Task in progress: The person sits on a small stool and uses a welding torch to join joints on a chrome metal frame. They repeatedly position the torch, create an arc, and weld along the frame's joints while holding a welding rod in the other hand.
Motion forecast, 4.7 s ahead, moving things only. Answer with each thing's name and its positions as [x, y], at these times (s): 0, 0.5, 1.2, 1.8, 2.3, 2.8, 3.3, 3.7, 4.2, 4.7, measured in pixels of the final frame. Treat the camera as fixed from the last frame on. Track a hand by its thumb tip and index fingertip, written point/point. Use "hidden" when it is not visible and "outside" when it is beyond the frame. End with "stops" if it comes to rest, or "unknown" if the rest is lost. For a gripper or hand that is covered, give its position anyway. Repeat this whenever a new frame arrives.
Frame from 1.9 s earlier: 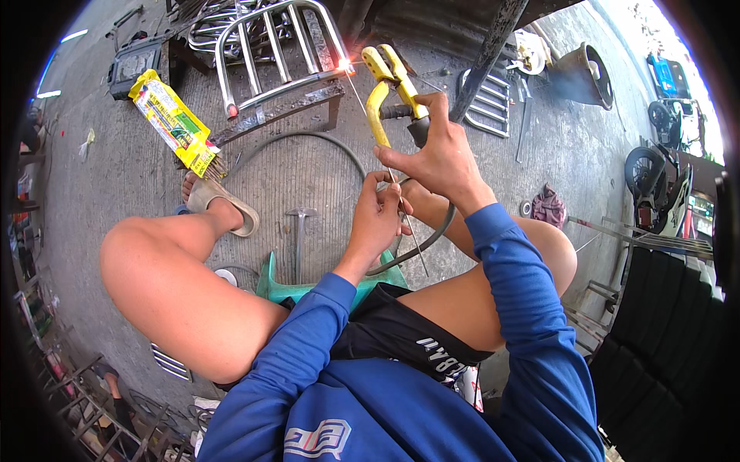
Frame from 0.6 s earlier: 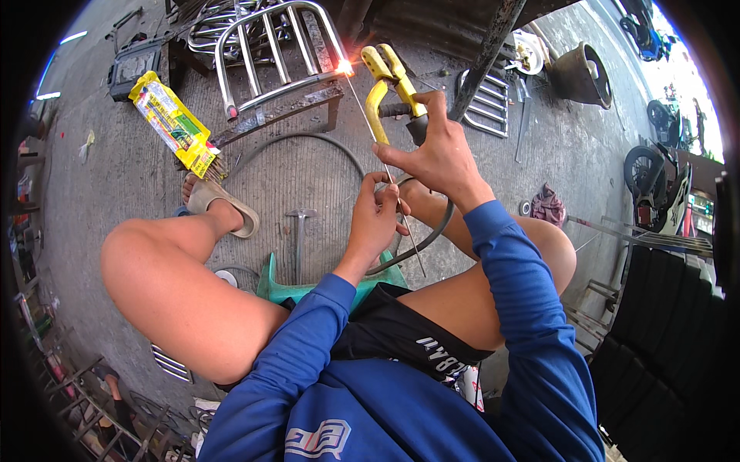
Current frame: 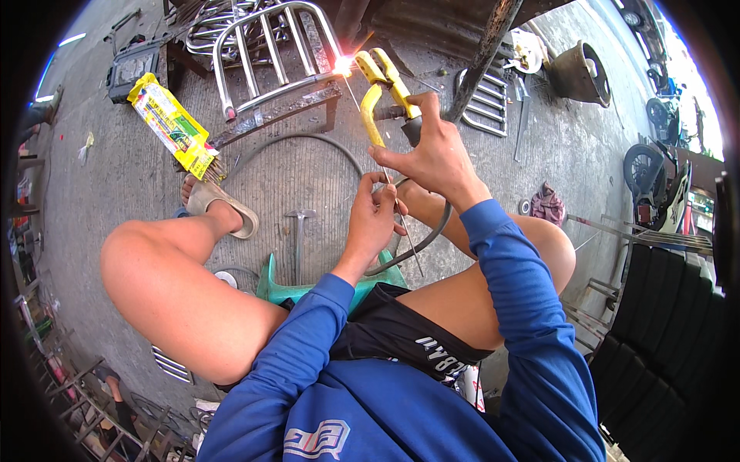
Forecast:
thin filler welding rod: [385, 173] [385, 172] [383, 173] [382, 173] [384, 184] [380, 175] [379, 176] [384, 195] [378, 176] [377, 176]

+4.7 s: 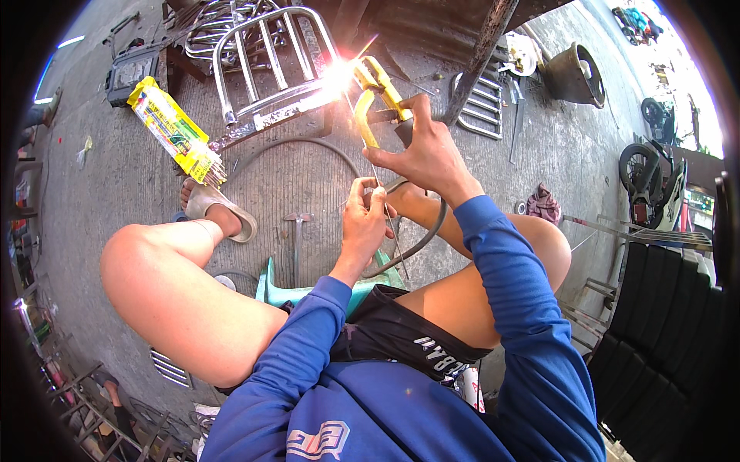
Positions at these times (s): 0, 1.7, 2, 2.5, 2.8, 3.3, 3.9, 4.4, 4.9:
yellow electrode holder with black grip: [385, 97] [381, 97] [419, 53] [518, 152] [518, 132] [530, 132] [522, 114] [512, 124] [476, 109]
thin filler welding rod: [376, 180] [368, 180] [367, 178] hidden hidden hidden hidden hidden [260, 116]
chrome tubular rack frame: [273, 64] [273, 64] [273, 64] [287, 88] [301, 80] [289, 76] [275, 73] [282, 98] [288, 78]
left hand: [380, 188]/[381, 183] [373, 189]/[379, 189] [375, 189]/[378, 188] [287, 20]/[265, 34] [299, 40]/[271, 36] [294, 35]/[269, 39] [277, 53]/[254, 30] [265, 93]/[283, 50] [282, 69]/[287, 64]
right hand: [370, 155]/[407, 112] [369, 154]/[407, 111] [385, 106]/[443, 74] [506, 27]/[540, 30] outside/[529, 26] [519, 20]/[529, 28] [511, 13]/[536, 22] [491, 20]/[514, 29] [443, 81]/[478, 51]

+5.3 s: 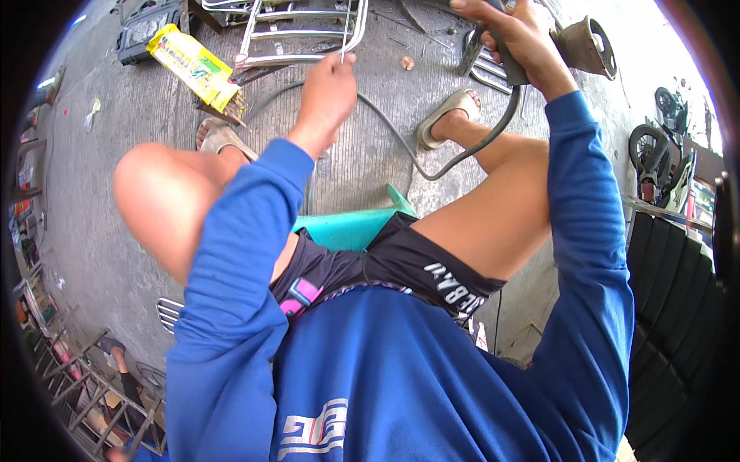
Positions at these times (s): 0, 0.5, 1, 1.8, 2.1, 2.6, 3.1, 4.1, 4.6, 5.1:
yellow electrode holder with black grip: [499, 25] [430, 25] [397, 15] [393, 11] stops
thin filler welding rod: [343, 52] [354, 72] [365, 73] stops
left hand: [348, 62]/[355, 58] [357, 81]/[361, 83] [370, 81]/[374, 88] [369, 86]/[375, 90] [368, 86]/[374, 88] [367, 85]/[373, 88] [366, 84]/[373, 88] stops
right hand: [456, 6]/outside [401, 45]/[448, 22] [370, 47]/[412, 10] [373, 53]/[407, 20] [372, 53]/[403, 18] [371, 50]/[406, 20] [370, 49]/[404, 19] [369, 49]/[407, 22] stops

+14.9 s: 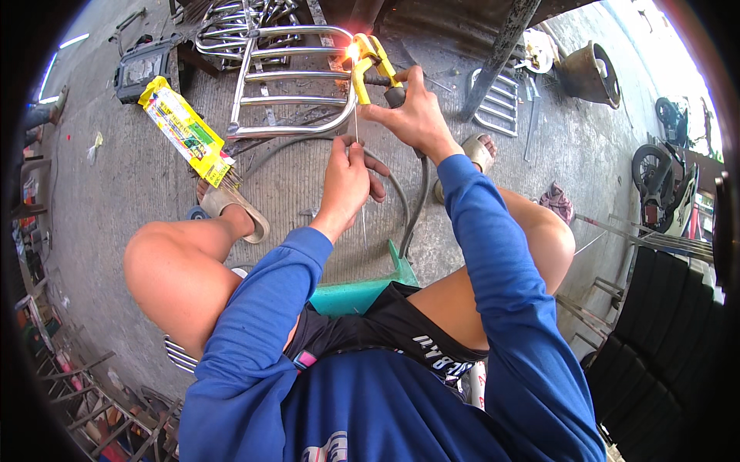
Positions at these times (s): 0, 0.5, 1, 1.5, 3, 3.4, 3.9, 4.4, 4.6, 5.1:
yellow electrode holder with black grip: [379, 69] [376, 72] [375, 71] [439, 49] [529, 155] [504, 169] [401, 167] [400, 173] [401, 176] [457, 164]
thin filler welding rod: [357, 139] [355, 139] [353, 138] [365, 128] [249, 201] [292, 193] [290, 179] [308, 185] [305, 190] hidden
coated welding electrode: hidden hidden hidden hidden [247, 181] [286, 148] [322, 77] [355, 73] [355, 74] hidden
left hand: [355, 143]/[364, 144] [355, 144]/[361, 142] [356, 139]/[361, 141] [362, 134]/[358, 132] [261, 185]/[272, 193] [324, 187]/[323, 184] [321, 44]/[329, 53] [358, 48]/[359, 56] [361, 52]/[361, 59] [349, 84]/[365, 82]
right hand: [361, 112]/[404, 82] [359, 116]/[399, 81] [361, 111]/[400, 77] [406, 88]/[464, 56] [596, 138]/[539, 128] [554, 153]/[522, 132] [403, 171]/[370, 156] [408, 174]/[374, 168] [408, 175]/[383, 174] [456, 142]/[438, 137]

